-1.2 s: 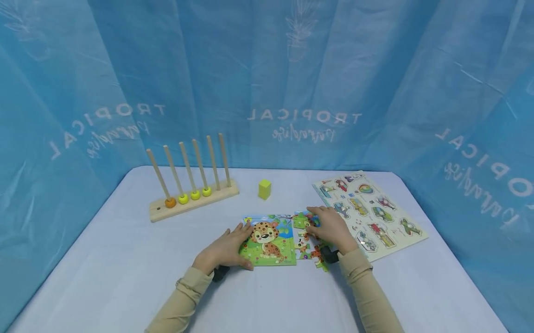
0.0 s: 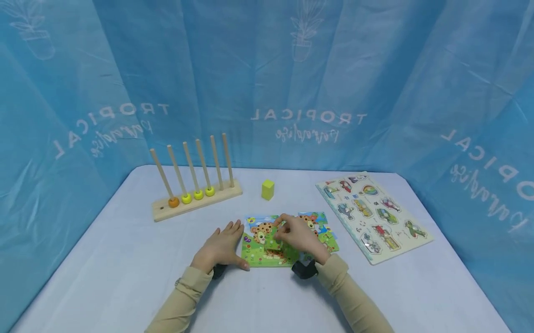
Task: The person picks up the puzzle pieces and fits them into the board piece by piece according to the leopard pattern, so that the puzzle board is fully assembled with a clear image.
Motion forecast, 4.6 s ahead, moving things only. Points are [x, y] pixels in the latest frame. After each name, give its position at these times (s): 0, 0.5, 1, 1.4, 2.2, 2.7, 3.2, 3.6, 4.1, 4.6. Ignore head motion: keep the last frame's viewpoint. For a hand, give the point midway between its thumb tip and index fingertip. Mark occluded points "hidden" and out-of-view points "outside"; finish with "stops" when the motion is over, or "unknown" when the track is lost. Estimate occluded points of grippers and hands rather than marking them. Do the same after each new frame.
green grass corner puzzle piece: [272, 241] [254, 252] [254, 257] stops
leopard forehead puzzle piece: [310, 220] [310, 220] [310, 220] [306, 220] [306, 218] [284, 221] [271, 226] stops
right hand: [269, 231] [248, 246] [258, 233] [301, 214] [299, 213] [280, 215] [266, 223] [273, 214] [311, 216] [313, 212]

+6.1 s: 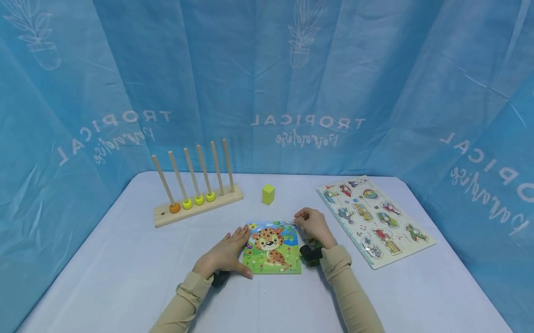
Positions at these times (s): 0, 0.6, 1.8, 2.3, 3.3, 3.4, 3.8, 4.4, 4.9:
leopard face center puzzle piece: hidden [310, 232] [309, 222] [293, 221] [273, 243] stops
right hand: [290, 219] [304, 226] [305, 216] [289, 218] [270, 239] [269, 239] [281, 229] [313, 234] [309, 232]

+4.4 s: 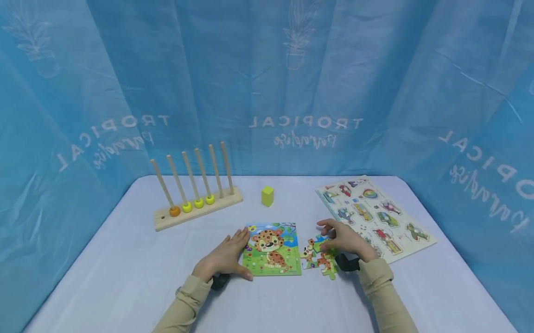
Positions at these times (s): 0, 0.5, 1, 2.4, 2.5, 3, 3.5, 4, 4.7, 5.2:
pond and grass edge puzzle piece: [316, 243] [312, 235] [291, 240] [290, 247] stops
sky and leopard ear corner puzzle piece: [331, 240] [331, 240] [331, 240] [331, 240] [331, 240] [331, 242] [326, 231] [281, 227] [257, 231] [256, 232]
right hand: [313, 235] [309, 233] [286, 237] [287, 233] [296, 229] [322, 240] [317, 229] [274, 219] [252, 229] [252, 226]

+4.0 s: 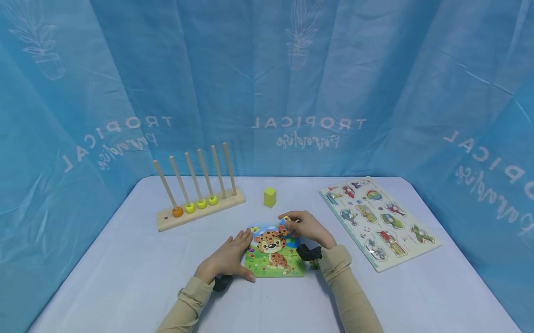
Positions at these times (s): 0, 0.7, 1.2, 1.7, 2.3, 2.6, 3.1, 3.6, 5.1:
sky and leopard ear corner puzzle piece: [284, 228] [259, 232] stops
leopard cheek edge puzzle piece: [312, 263] [312, 263] [312, 263] [312, 263] [312, 263] [312, 263] [313, 260] [315, 251] [259, 246]
right hand: [276, 220] [254, 230] [254, 227] [282, 213] [303, 227] [305, 237] [300, 251] [302, 242] [254, 242]

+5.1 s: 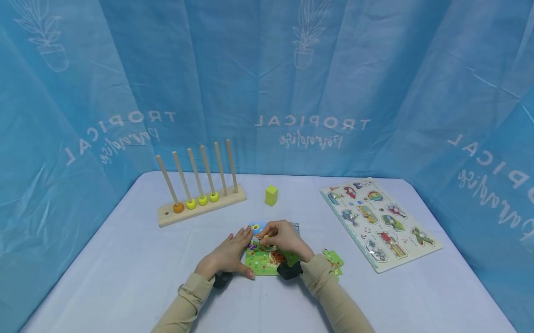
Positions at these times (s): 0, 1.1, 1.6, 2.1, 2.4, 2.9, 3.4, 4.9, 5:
green leopard tail corner puzzle piece: [333, 257] [333, 257] [333, 257] [333, 257] [328, 249] [317, 235] [292, 259] [295, 265] [295, 265]
right hand: [254, 240] [259, 232] [303, 219] [323, 251] [315, 247] [306, 229] [283, 246] [292, 246] [301, 243]

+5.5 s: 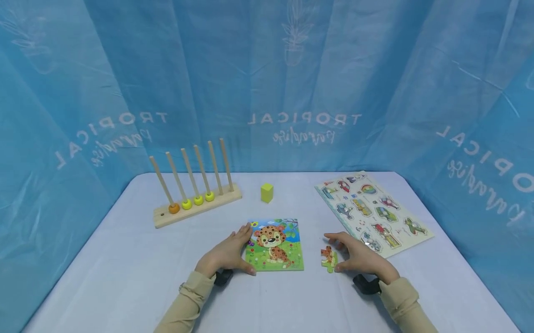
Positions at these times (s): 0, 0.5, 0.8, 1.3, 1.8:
leopard paws edge puzzle piece: [330, 258] [323, 237] [323, 225] [279, 249] [276, 254]
right hand: [322, 250] [315, 236] [317, 222] [274, 238] [269, 248]

